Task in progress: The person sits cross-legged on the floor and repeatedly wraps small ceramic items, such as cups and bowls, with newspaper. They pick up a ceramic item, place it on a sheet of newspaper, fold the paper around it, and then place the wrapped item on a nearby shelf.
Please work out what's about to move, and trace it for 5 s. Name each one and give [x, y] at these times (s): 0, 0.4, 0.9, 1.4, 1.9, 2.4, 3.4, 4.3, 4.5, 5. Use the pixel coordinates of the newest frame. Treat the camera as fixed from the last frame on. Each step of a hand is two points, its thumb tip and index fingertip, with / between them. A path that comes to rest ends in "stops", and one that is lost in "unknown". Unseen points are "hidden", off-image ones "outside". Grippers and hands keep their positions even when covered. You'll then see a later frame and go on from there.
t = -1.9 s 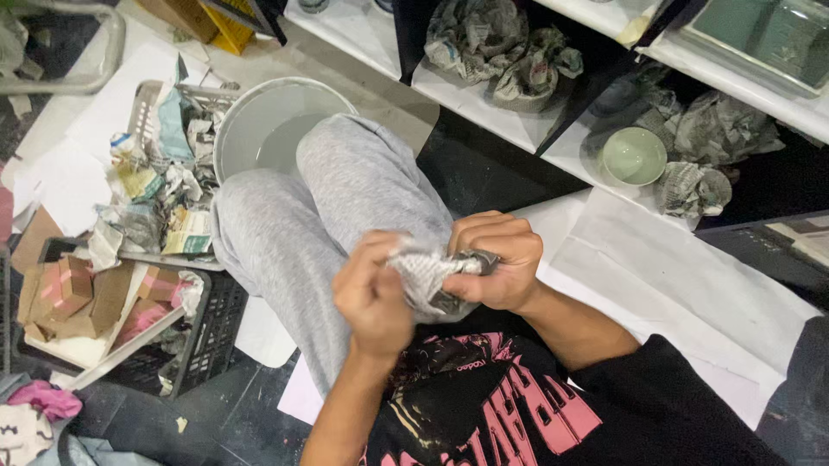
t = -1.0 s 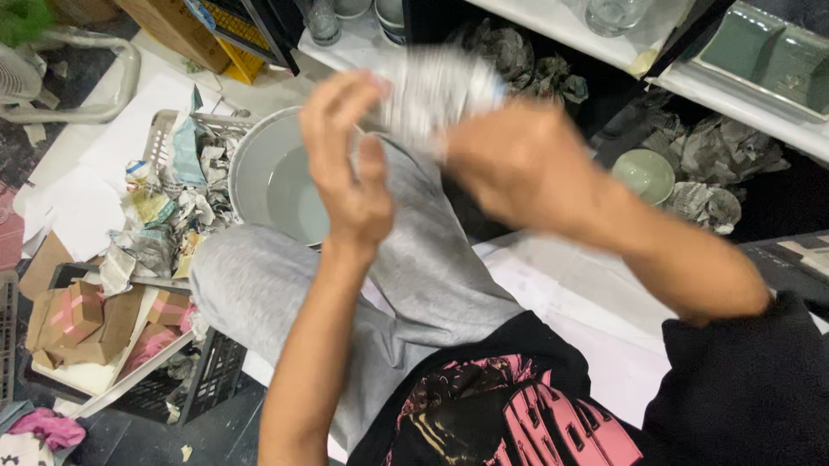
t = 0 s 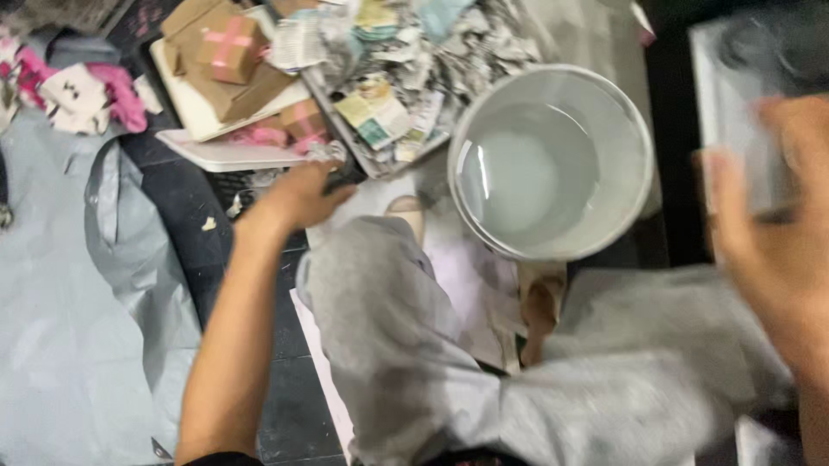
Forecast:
long newspaper strip with pale blue panel: hidden hidden hidden hidden hidden [388, 84] [582, 88] [633, 217] [622, 190] [575, 172]
yellowish printed paper scrap: [373, 111] [373, 111] [356, 106] [373, 120] [377, 115] [380, 122] hidden [424, 119] stops
left hand: [352, 192]/[341, 164] [388, 154]/[383, 124] [378, 151]/[374, 111] [381, 144]/[379, 149] [398, 134]/[380, 140] [398, 141]/[377, 121] [510, 88]/[540, 57] [580, 182]/[594, 154] [607, 188]/[602, 135] [528, 120]/[532, 78]
right hand: [706, 176]/[734, 133] [393, 125]/[394, 101] [405, 102]/[411, 86] [434, 76]/[432, 64] [423, 123]/[431, 114] [399, 74]/[410, 72] [645, 107]/[680, 72] [664, 314]/[675, 287] [654, 291]/[674, 252] [663, 274]/[678, 260]

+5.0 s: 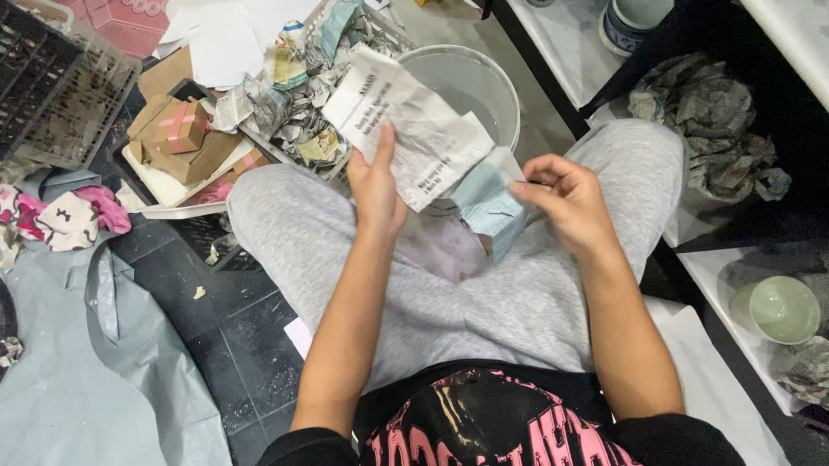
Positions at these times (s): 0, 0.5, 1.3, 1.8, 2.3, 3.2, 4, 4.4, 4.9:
long newspaper strip with pale blue panel: [430, 149] [426, 134] [273, 116] [202, 107] [213, 178] [293, 186] [265, 174] stops
newspaper piece with bold blue lettering: hidden hidden hidden hidden hidden [303, 152] [298, 145] [327, 117] [467, 200]
left hand: [386, 129]/[384, 112] [332, 116]/[347, 100] [184, 97]/[199, 115] [212, 118]/[219, 96] [205, 182]/[199, 180] [305, 219]/[298, 201] [282, 156]/[279, 152] [309, 120]/[315, 116] [445, 211]/[439, 188]
right hand: [519, 189]/[521, 175] [560, 188]/[549, 169] [377, 126]/[365, 107] [270, 82]/[253, 86] [294, 142]/[297, 147] [316, 162]/[316, 156] [306, 131]/[301, 127] [343, 95]/[332, 70] [473, 180]/[476, 158]

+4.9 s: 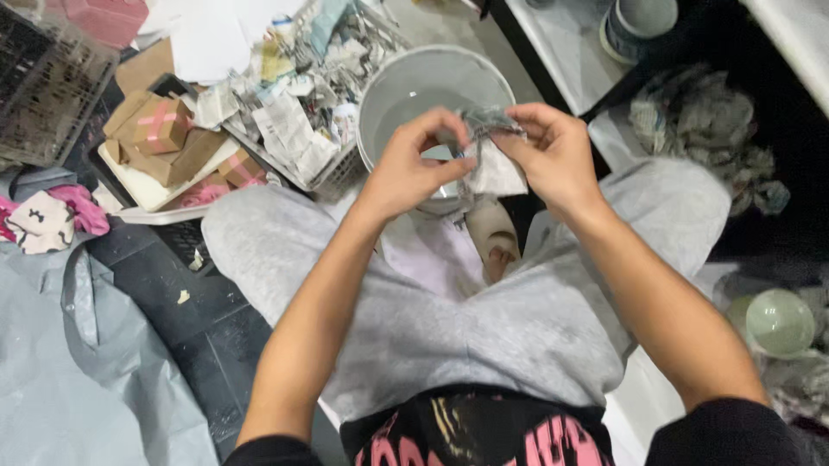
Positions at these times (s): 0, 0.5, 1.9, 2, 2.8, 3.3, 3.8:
newspaper piece with bold blue lettering: [491, 153] [475, 159] [458, 178] [458, 163] [433, 194] [446, 188] [465, 263]
left hand: [472, 161]/[467, 139] [440, 152]/[449, 122] [443, 148]/[436, 137] [428, 133]/[421, 135] [413, 160]/[420, 157] [405, 169]/[396, 159] [473, 214]/[502, 215]
right hand: [496, 135]/[498, 114] [499, 146]/[496, 117] [481, 160]/[480, 136] [490, 148]/[487, 131] [461, 172]/[456, 173] [452, 148]/[442, 153] [360, 205]/[363, 197]

